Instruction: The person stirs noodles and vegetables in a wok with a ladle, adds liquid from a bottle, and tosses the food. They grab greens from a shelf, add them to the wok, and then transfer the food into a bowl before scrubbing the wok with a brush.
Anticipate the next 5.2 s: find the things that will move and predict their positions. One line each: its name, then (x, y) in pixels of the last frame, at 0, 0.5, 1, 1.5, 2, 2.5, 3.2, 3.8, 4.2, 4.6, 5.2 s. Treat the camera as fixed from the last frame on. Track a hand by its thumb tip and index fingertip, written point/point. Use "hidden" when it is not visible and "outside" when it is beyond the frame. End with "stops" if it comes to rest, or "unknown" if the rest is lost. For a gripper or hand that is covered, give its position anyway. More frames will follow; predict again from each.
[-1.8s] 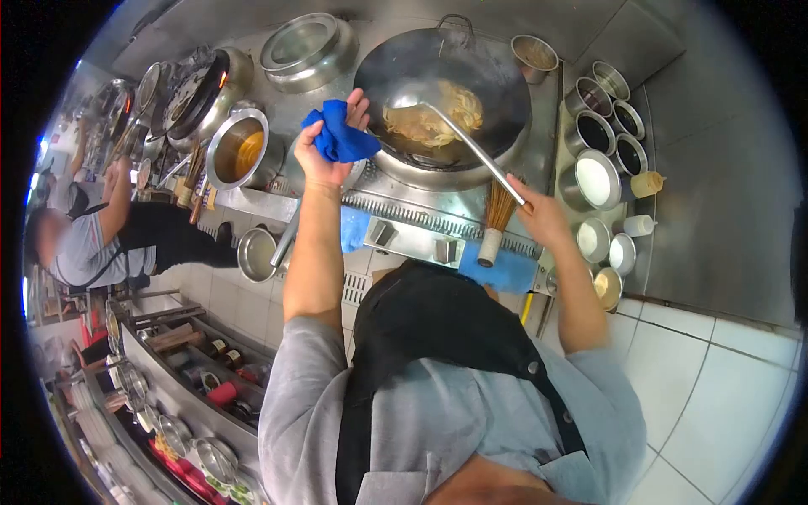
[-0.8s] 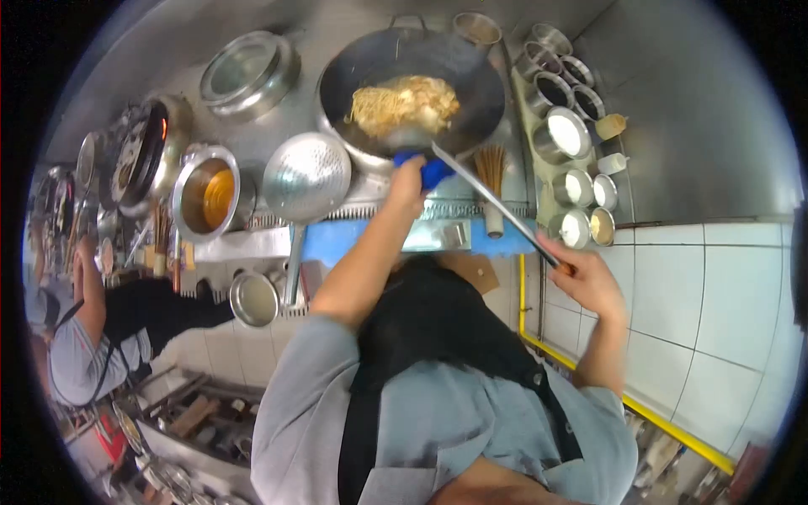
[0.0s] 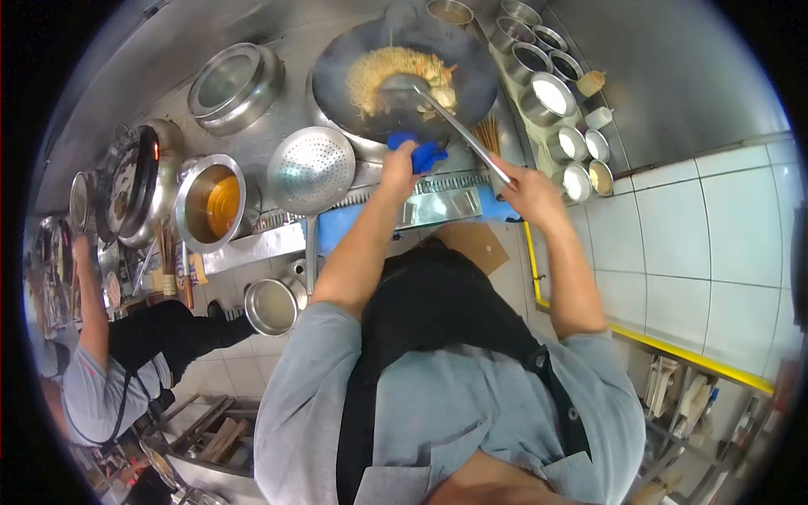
long steel ladle: (452, 121) (453, 124) (455, 117) (481, 87) (447, 57) (470, 58) (465, 86) (458, 66) (490, 104) (480, 112) (458, 121)
dark blue cloth: (419, 151) (419, 149) (421, 150) (417, 131) (412, 209) (420, 269) (402, 361) (429, 264) (421, 128) (438, 139) (428, 162)
stir-fried noodles and vegetables: (400, 81) (402, 80) (401, 79) (395, 85) (395, 85) (395, 85) (395, 85) (395, 85) (417, 89) (407, 78) (402, 80)
left hand: (413, 140)/(417, 139) (413, 141)/(416, 142) (413, 134)/(416, 138) (408, 118)/(411, 121) (395, 196)/(401, 192) (405, 264)/(407, 259) (389, 358)/(388, 349) (413, 253)/(413, 247) (410, 109)/(415, 118) (431, 131)/(432, 131) (419, 149)/(424, 147)
right hand: (508, 187)/(493, 153) (505, 186)/(492, 153) (513, 181)/(499, 152) (504, 161)/(509, 135) (477, 102)/(470, 82) (501, 114)/(492, 90) (487, 131)/(486, 105) (489, 110)/(478, 90) (561, 159)/(545, 134) (538, 169)/(521, 146) (507, 179)/(497, 151)

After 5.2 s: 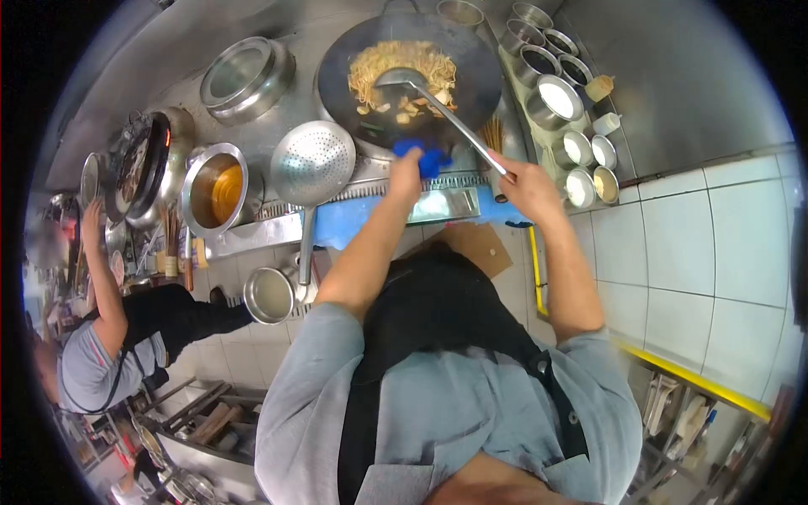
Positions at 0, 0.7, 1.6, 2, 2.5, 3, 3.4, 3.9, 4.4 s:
black wok: (410, 82) (409, 102) (414, 66) (414, 66) (411, 79) (406, 84) (403, 75) (406, 78) (400, 71)
long steel ladle: (451, 117) (472, 101) (462, 57) (475, 86) (457, 95) (438, 107) (475, 144) (464, 128) (474, 97)
dark blue cloth: (424, 159) (433, 188) (412, 222) (423, 121) (436, 160) (425, 169) (420, 136) (415, 140) (410, 128)
stir-fried noodles and vegetables: (403, 77) (403, 55) (416, 69) (433, 72) (405, 56) (398, 73) (402, 88) (401, 89) (400, 82)
left hand: (416, 145)/(421, 144) (424, 172)/(426, 169) (392, 207)/(401, 204) (406, 105)/(418, 113) (428, 153)/(429, 148) (416, 158)/(420, 157) (409, 122)/(417, 126) (405, 124)/(411, 129) (402, 116)/(408, 120)
right hand: (499, 177)/(490, 148) (531, 178)/(522, 148) (485, 102)/(479, 84) (551, 149)/(534, 123) (507, 156)/(498, 130) (492, 171)/(483, 144) (556, 218)/(541, 181) (525, 189)/(514, 161) (503, 199)/(509, 170)

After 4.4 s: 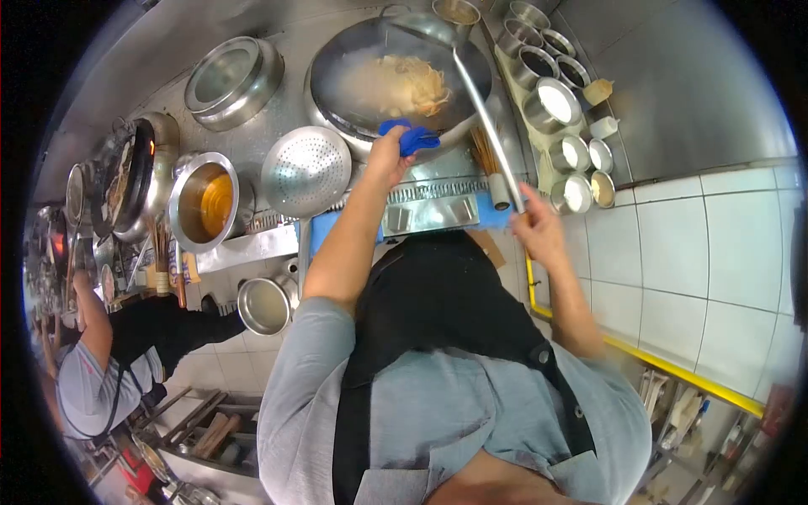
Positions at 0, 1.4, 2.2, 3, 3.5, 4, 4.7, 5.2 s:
long steel ladle: (480, 107) (455, 87) (514, 82) (462, 102) (466, 96) (528, 100) (439, 87) (436, 86)
dark blue cloth: (412, 138) (385, 241) (411, 136) (421, 184) (423, 209) stops
left hand: (403, 125)/(409, 128) (371, 232)/(374, 223) (404, 114)/(408, 122) (418, 169)/(410, 167) (422, 194)/(401, 171) (443, 86)/(432, 52) (602, 333)/(690, 245) (423, 212)/(399, 195)
right hand: (509, 214)/(515, 183) (493, 156)/(487, 126) (535, 141)/(531, 115) (488, 167)/(483, 135) (500, 155)/(491, 126) (566, 177)/(552, 145) (500, 133)/(483, 105) (505, 131)/(484, 101)

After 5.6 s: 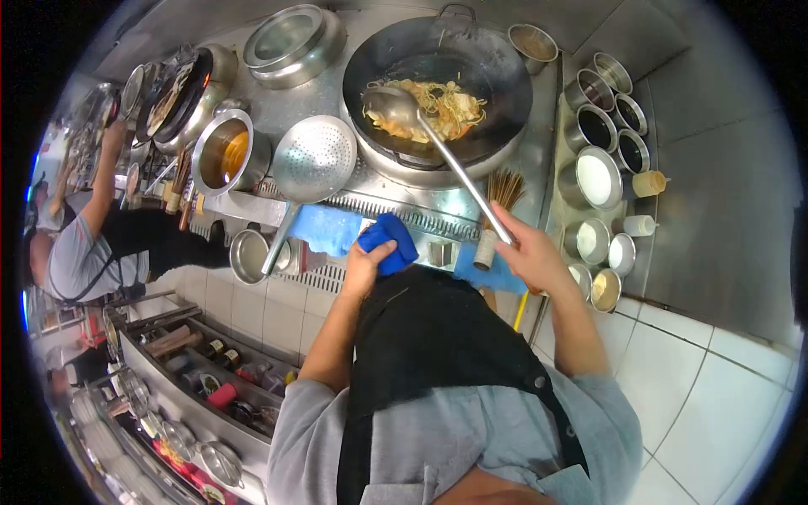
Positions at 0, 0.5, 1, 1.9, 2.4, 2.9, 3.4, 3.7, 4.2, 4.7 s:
black wok: (437, 91) (437, 91) (429, 111) (423, 121) (432, 96) (443, 104) (421, 133) (409, 131) (268, 363) (310, 489)
long steel ladle: (451, 162) (464, 110) (464, 196) (453, 166) (436, 117) (411, 206) (444, 216) (438, 204) (305, 374) (303, 464)
dark blue cloth: (390, 242) (403, 185) (413, 199) (396, 231) (410, 171) (399, 207) (404, 242) (409, 238) (349, 417) (373, 480)
stir-fried noodles and vegetables: (427, 110) (429, 101) (432, 122) (431, 89) (431, 102) (430, 108) (412, 144) (396, 141) (273, 346) (319, 482)
left hand: (394, 242)/(388, 228) (372, 158)/(403, 165) (410, 185)/(415, 179) (392, 218)/(401, 205) (412, 148)/(419, 151) (397, 193)/(395, 194) (408, 224)/(413, 225) (400, 230)/(402, 230) (348, 423)/(347, 420) (367, 489)/(366, 488)
right hand: (498, 245)/(492, 201) (505, 171)/(494, 135) (521, 297)/(514, 250) (471, 283)/(487, 244) (453, 191)/(466, 155) (385, 271)/(401, 232) (469, 270)/(457, 251) (466, 258)/(457, 238) (361, 372)/(344, 363) (248, 427)/(242, 427)

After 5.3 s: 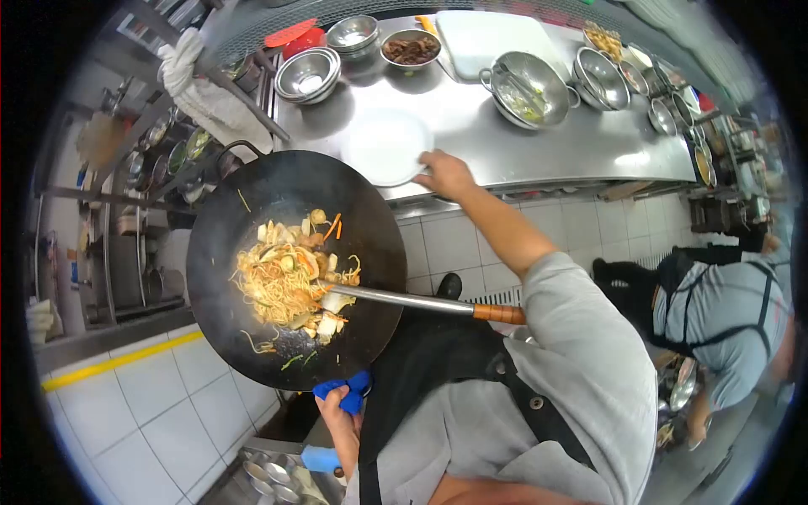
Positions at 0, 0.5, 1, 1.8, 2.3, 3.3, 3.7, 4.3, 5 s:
black wok: (297, 270) (335, 228) (361, 177) (320, 178) (320, 174) (317, 158) (332, 148) (334, 150) (326, 150)
long steel ladle: (391, 298) (424, 286) (512, 187) (448, 140) (460, 153) (476, 142) (431, 175) (403, 147) (383, 153)
dark blue cloth: (345, 391) (363, 352) (412, 294) (408, 270) (406, 264) (403, 246) (412, 241) (410, 243) (406, 238)
stir-fried noodles and vegetables: (293, 278) (333, 228) (395, 160) (394, 156) (383, 172) (431, 151) (426, 136) (417, 139) (434, 139)
white shallow bowl: (386, 146) (441, 137) stops
left hand: (339, 386)/(326, 364) (352, 345)/(348, 340) (400, 286)/(395, 284) (395, 265)/(392, 266) (394, 260)/(394, 260) (389, 240)/(387, 240) (396, 235)/(397, 236) (395, 236)/(395, 236) (392, 231)/(391, 233)
right hand: (415, 175)/(420, 160) (473, 321)/(453, 311) (562, 240)/(541, 223) (526, 176)/(499, 149) (526, 174)/(508, 157) (544, 170)/(529, 148) (512, 185)/(492, 167) (482, 167)/(462, 146) (474, 178)/(455, 153)

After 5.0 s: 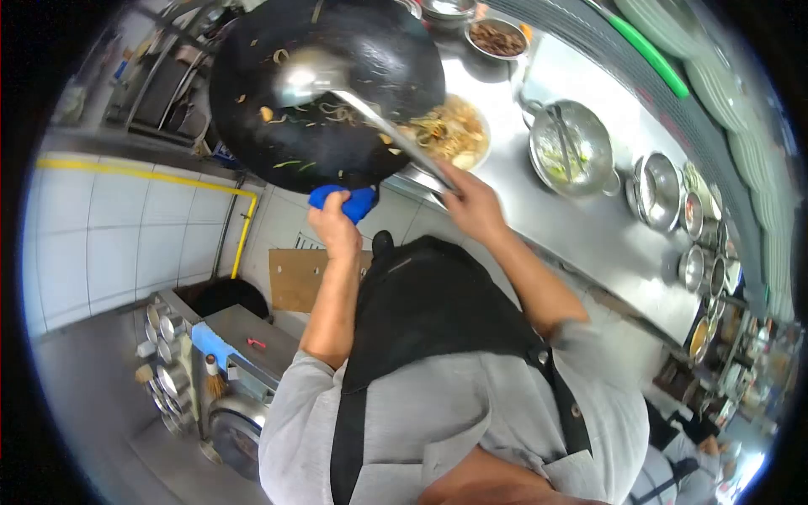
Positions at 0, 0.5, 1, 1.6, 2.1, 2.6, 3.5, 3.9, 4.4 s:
black wok: (327, 91) (315, 91) (327, 96) (331, 93) (318, 98) (292, 118) (207, 439) (227, 461) (233, 461)
long steel ladle: (376, 120) (486, 169) (433, 139) (405, 139) (409, 102) (519, 170) (169, 364) (173, 433) (191, 458)
dark blue cloth: (346, 202) (339, 202) (345, 203) (346, 205) (341, 208) (315, 209) (247, 434) (239, 436) (248, 437)
left hand: (338, 188)/(336, 190) (330, 188)/(328, 189) (339, 188)/(339, 189) (339, 190)/(337, 188) (331, 194)/(330, 193) (305, 198)/(305, 197) (244, 440)/(245, 438) (240, 444)/(238, 442) (252, 453)/(253, 446)
right hand: (445, 190)/(441, 157) (537, 238)/(534, 209) (491, 200)/(485, 173) (475, 200)/(466, 170) (475, 173)/(469, 141) (560, 265)/(566, 233) (214, 358)/(215, 354) (179, 405)/(179, 404) (184, 451)/(186, 450)

